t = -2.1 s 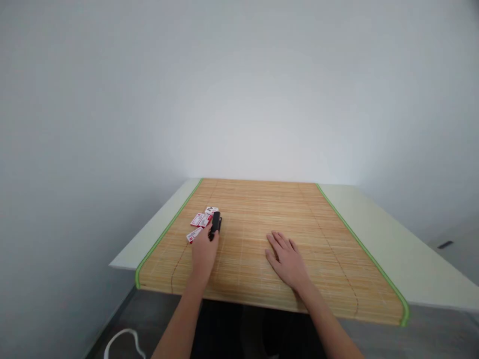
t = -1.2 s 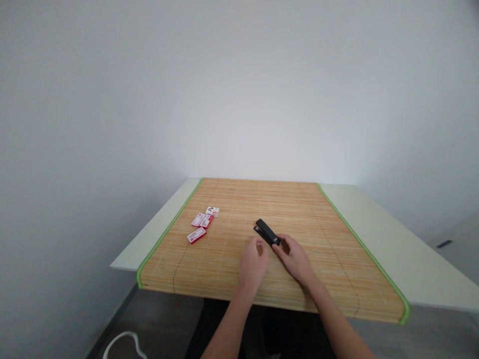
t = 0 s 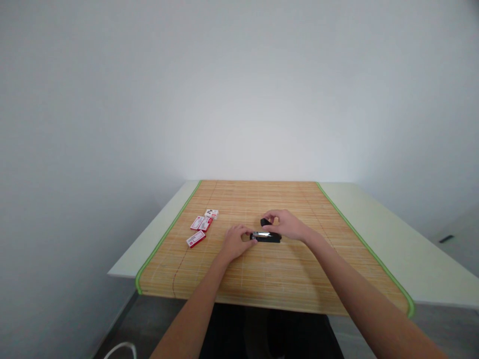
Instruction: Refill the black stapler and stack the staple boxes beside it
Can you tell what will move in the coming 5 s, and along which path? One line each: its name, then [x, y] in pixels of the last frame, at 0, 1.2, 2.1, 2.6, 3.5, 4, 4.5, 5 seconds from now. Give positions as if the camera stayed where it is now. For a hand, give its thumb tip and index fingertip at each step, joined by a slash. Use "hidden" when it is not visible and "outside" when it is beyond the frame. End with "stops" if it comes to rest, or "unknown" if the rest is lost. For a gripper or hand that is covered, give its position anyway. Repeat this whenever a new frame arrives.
black stapler: [266, 235] [278, 234] stops
red and white staple box: [206, 223] [206, 223] [217, 228] [230, 237] [260, 257] [269, 259] [273, 260] [274, 259]
left hand: [256, 242]/[254, 235] [256, 241]/[254, 234] [213, 232]/[219, 223] unknown
right hand: [266, 228]/[264, 223] [308, 237]/[304, 227] [314, 236]/[311, 223] [314, 237]/[312, 223] [290, 273]/[278, 254] [297, 281]/[283, 262] [294, 278]/[280, 264] [284, 267]/[276, 255]

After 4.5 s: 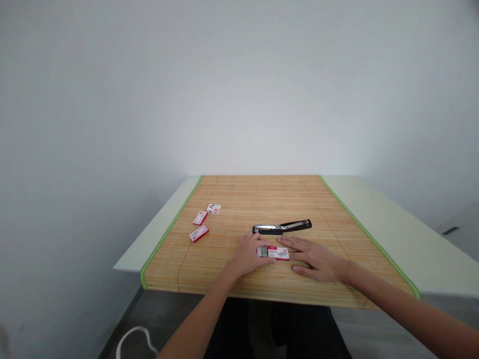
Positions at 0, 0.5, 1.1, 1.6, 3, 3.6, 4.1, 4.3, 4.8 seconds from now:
black stapler: [281, 228] [281, 228] [281, 228] [281, 228] [281, 228] [265, 230] [264, 230] [263, 230] [272, 229]
red and white staple box: [276, 253] [277, 252] [275, 251] [262, 251] [273, 252] [279, 250] stops
strip of staples: hidden hidden hidden hidden [280, 246] [260, 225] stops
left hand: [278, 263]/[275, 247] [272, 264]/[267, 245] [264, 260]/[260, 247] [264, 260]/[260, 248] [266, 260]/[260, 247] [260, 235]/[257, 227] stops
right hand: [299, 270]/[284, 256] [287, 260]/[280, 248] [276, 251]/[274, 249] [265, 252]/[270, 253] [283, 248]/[281, 247] [264, 227]/[264, 225] [262, 228]/[263, 227] [262, 228]/[262, 227] [270, 230]/[267, 230]

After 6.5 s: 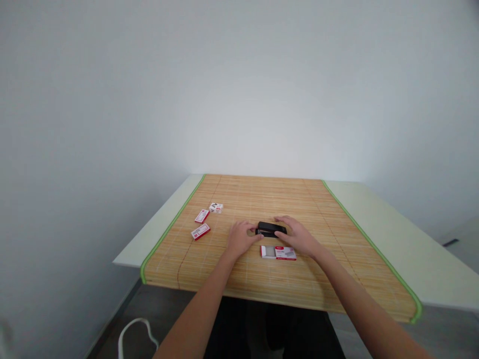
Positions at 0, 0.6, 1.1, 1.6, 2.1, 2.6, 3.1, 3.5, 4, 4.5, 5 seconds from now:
black stapler: [271, 229] [272, 230] [272, 230] [271, 230] [291, 240] [287, 250] [286, 249] stops
red and white staple box: [281, 252] [280, 254] [275, 254] [274, 253] [269, 250] [268, 251] [264, 253] [271, 256] [278, 258] [280, 261] [280, 261]
red and white staple box: [201, 231] [201, 231] [201, 231] [201, 231] [201, 231] [201, 231] [201, 231] [201, 231] [201, 231] [202, 232] [209, 238]
left hand: [263, 237]/[259, 230] [264, 262]/[261, 250] [269, 261]/[266, 248] [268, 261]/[264, 249] [270, 265]/[259, 251] [270, 272]/[266, 233] [267, 273]/[262, 241] [270, 272]/[265, 245] [277, 276]/[272, 248] [208, 237]/[205, 227] [212, 241]/[208, 226]
right hand: [278, 233]/[274, 220] [291, 259]/[288, 250] [281, 261]/[278, 252] [279, 236]/[276, 224] [290, 249]/[291, 233] [290, 269]/[292, 241] [290, 270]/[288, 246] [289, 269]/[286, 251] [286, 269]/[283, 251] [298, 275]/[299, 245] [298, 275]/[296, 247]

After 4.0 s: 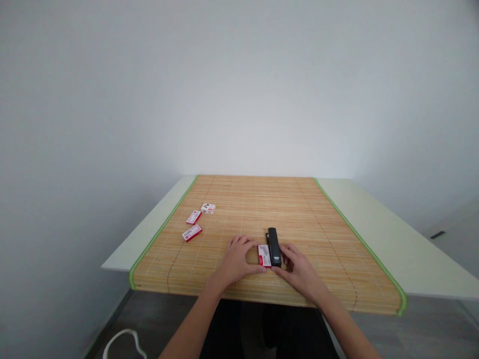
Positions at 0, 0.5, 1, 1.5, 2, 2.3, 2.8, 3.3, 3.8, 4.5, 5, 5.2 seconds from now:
red and white staple box: [192, 232] [193, 232] [199, 238] [256, 251] [263, 254] [266, 254] [264, 256] [264, 256] [264, 256] [264, 256] hidden hidden
red and white staple box: [194, 216] [194, 216] [194, 216] [194, 216] [194, 216] [194, 216] [194, 216] [194, 216] [223, 237] [263, 252] stops
left hand: [267, 273]/[263, 246] [200, 238]/[197, 227] [203, 242]/[200, 227] [258, 263]/[257, 242] [266, 269]/[266, 245] [269, 270]/[270, 247] [269, 274]/[261, 234] [196, 221]/[190, 211] [226, 245]/[223, 225] [266, 267]/[265, 242] [271, 269]/[268, 241] [239, 228]/[234, 216]
right hand: [276, 266]/[273, 248] [288, 272]/[289, 243] [288, 272]/[287, 244] [283, 274]/[282, 248] [282, 270]/[277, 255] [280, 267]/[276, 261] [280, 267]/[277, 256] stops

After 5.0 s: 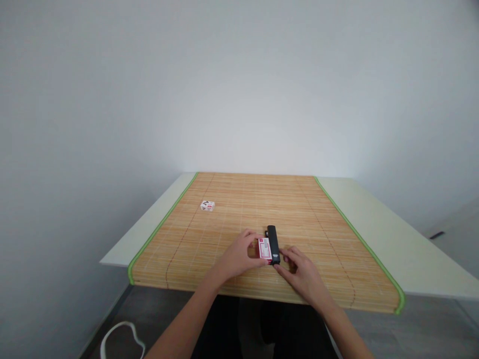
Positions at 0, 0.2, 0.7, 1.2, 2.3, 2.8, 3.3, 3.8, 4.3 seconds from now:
small white printed box: [207, 205] [207, 205] [208, 204] [227, 217] [250, 226] [262, 231] stops
left hand: [270, 266]/[267, 239] [238, 226]/[233, 213] [214, 209]/[206, 199] [230, 224]/[228, 210] unknown
right hand: [279, 265]/[277, 254] [279, 265]/[277, 253] [279, 264]/[277, 253] [279, 264]/[277, 254] [270, 265]/[276, 238] [266, 267]/[279, 236] [264, 264]/[273, 230] [266, 261]/[281, 231] [265, 263]/[284, 234]

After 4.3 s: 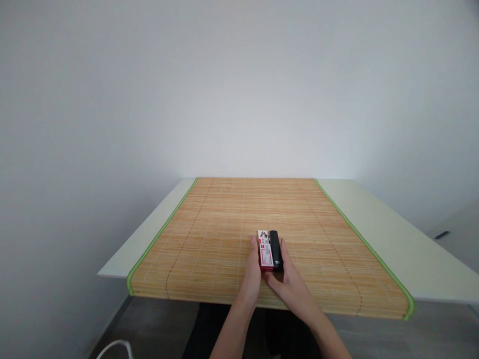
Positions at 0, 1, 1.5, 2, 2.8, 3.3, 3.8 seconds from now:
black stapler: [276, 250] [321, 245] [341, 243] stops
red and white staple box: [266, 255] [314, 250] [334, 248] stops
small white printed box: [263, 236] [304, 231] [321, 229] stops

